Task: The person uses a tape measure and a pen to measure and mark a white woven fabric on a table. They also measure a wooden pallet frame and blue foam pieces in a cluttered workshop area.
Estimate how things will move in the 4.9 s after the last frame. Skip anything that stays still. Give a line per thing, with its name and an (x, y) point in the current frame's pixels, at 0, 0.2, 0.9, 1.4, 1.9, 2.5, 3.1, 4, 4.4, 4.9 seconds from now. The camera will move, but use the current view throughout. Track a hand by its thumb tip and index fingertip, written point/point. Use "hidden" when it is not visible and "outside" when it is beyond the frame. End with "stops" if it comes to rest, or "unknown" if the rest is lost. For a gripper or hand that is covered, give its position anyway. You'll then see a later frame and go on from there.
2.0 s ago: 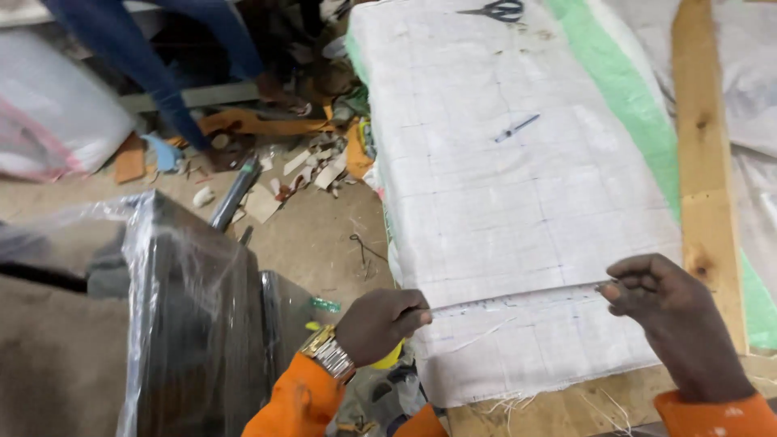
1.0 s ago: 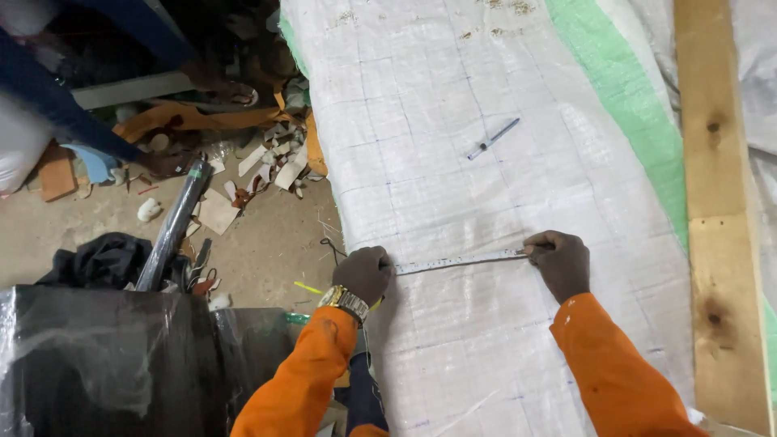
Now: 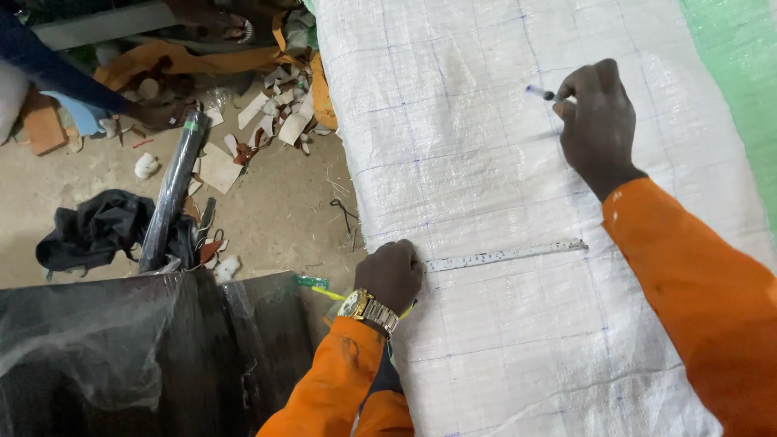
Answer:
yellow tape measure with white blade: (488, 257) (482, 255) (526, 247) (524, 246) (518, 246) (519, 247) (497, 253) stops
blue ballpoint pen: (556, 97) (501, 200) (478, 250) (476, 247) (473, 243) (472, 244) (667, 239) (649, 237) stops
right hand: (552, 105)/(569, 102) (492, 193)/(500, 193) (445, 253)/(439, 253) (445, 250)/(437, 253) (445, 249)/(438, 252) (446, 246)/(439, 252) (607, 235)/(605, 240) (600, 241)/(593, 244) stops

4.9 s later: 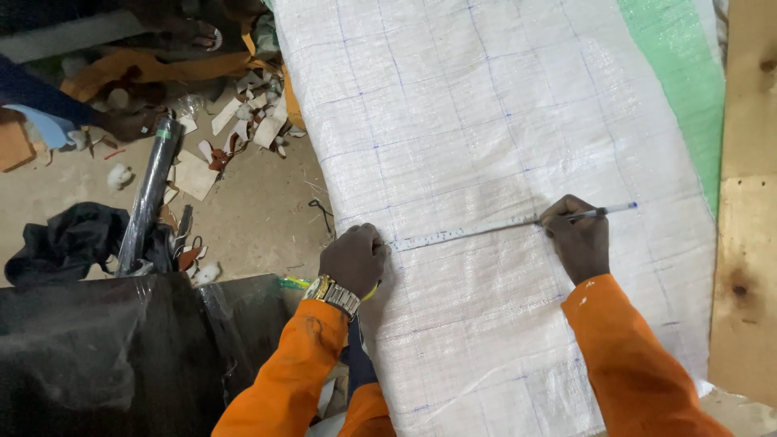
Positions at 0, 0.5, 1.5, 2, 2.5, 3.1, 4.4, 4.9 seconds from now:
yellow tape measure with white blade: (452, 234) (448, 233) outside outside outside outside outside outside
blue ballpoint pen: (588, 214) (605, 224) outside outside outside outside outside outside
left hand: (381, 249)/(377, 251) (382, 252)/(379, 252) outside outside outside outside outside outside
right hand: (545, 221)/(540, 223) (562, 213)/(552, 208) outside outside outside outside outside outside

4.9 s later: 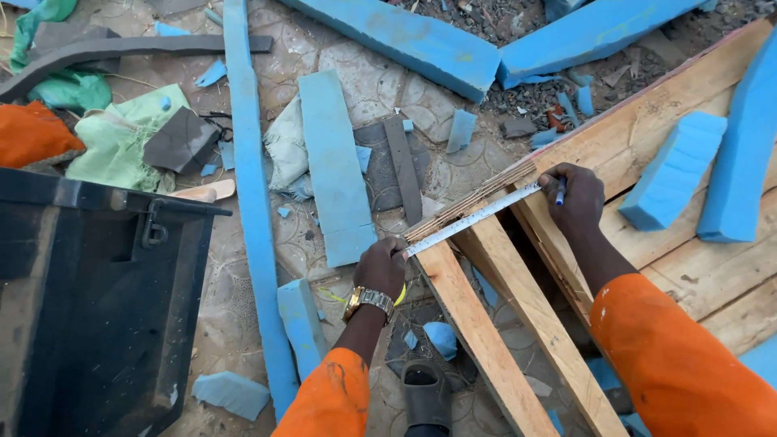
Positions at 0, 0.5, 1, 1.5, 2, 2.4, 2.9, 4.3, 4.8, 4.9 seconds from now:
yellow tape measure with white blade: (461, 225) (462, 224) (464, 226) (445, 287) outside hidden hidden hidden outside outside
blue ballpoint pen: (561, 192) (565, 191) (567, 196) (645, 258) hidden hidden hidden hidden hidden hidden
left hand: (403, 254)/(406, 252) (408, 253)/(409, 256) (412, 256)/(412, 263) (366, 343)/(358, 365) outside unknown
right hand: (542, 178)/(541, 182) (543, 179)/(541, 182) (546, 186)/(542, 186) (561, 244)/(549, 233) unknown

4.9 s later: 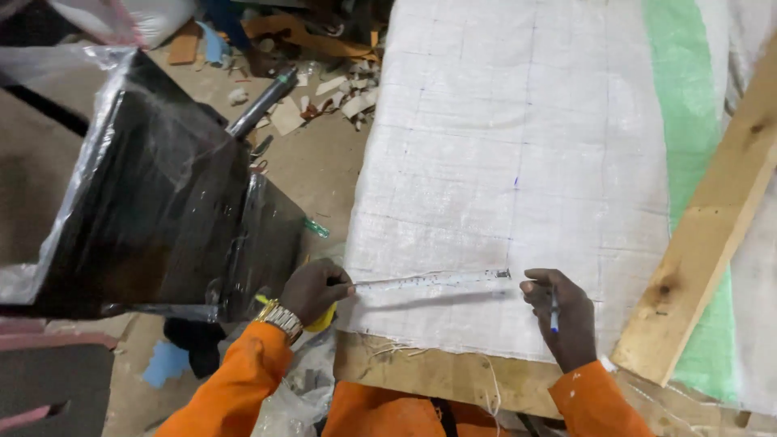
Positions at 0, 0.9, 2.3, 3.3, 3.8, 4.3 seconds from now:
yellow tape measure with white blade: (415, 282) (422, 255) (421, 187) (424, 187) (417, 194) (420, 187)
blue ballpoint pen: (554, 308) (513, 295) (567, 358) (451, 337) (488, 315) (601, 289)
white woven fabric with green stripe: (528, 152) (528, 152) (549, 177) (529, 184) (507, 194) (504, 205)
left hand: (354, 289)/(347, 293) (365, 243)/(366, 243) (381, 234)/(377, 238) (373, 226)/(369, 229) (361, 227)/(356, 231) (371, 225)/(365, 226)
right hand: (530, 285)/(526, 276) (501, 261)/(510, 262) (557, 338)/(593, 306) (434, 335)/(446, 318) (491, 282)/(503, 262) (616, 273)/(650, 253)

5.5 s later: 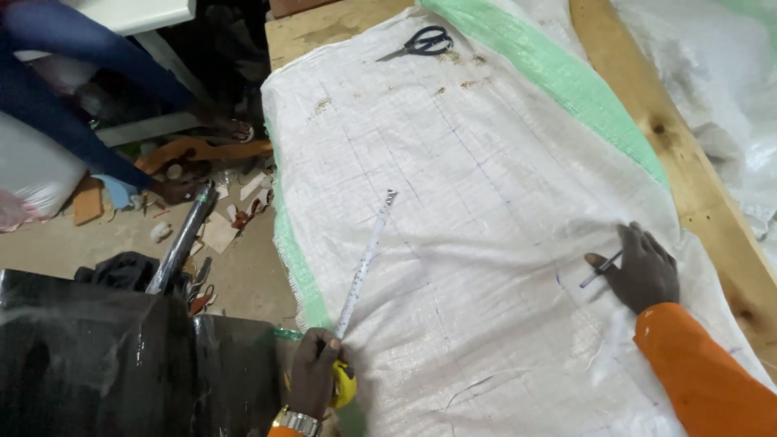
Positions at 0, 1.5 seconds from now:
yellow tape measure with white blade: (362, 272) (300, 102)
blue ballpoint pen: (601, 269) (438, 176)
white woven fabric with green stripe: (492, 243) (493, 194)
left hand: (336, 342)/(332, 350) (293, 139)/(287, 146)
right hand: (587, 258)/(615, 228) (426, 153)/(441, 130)

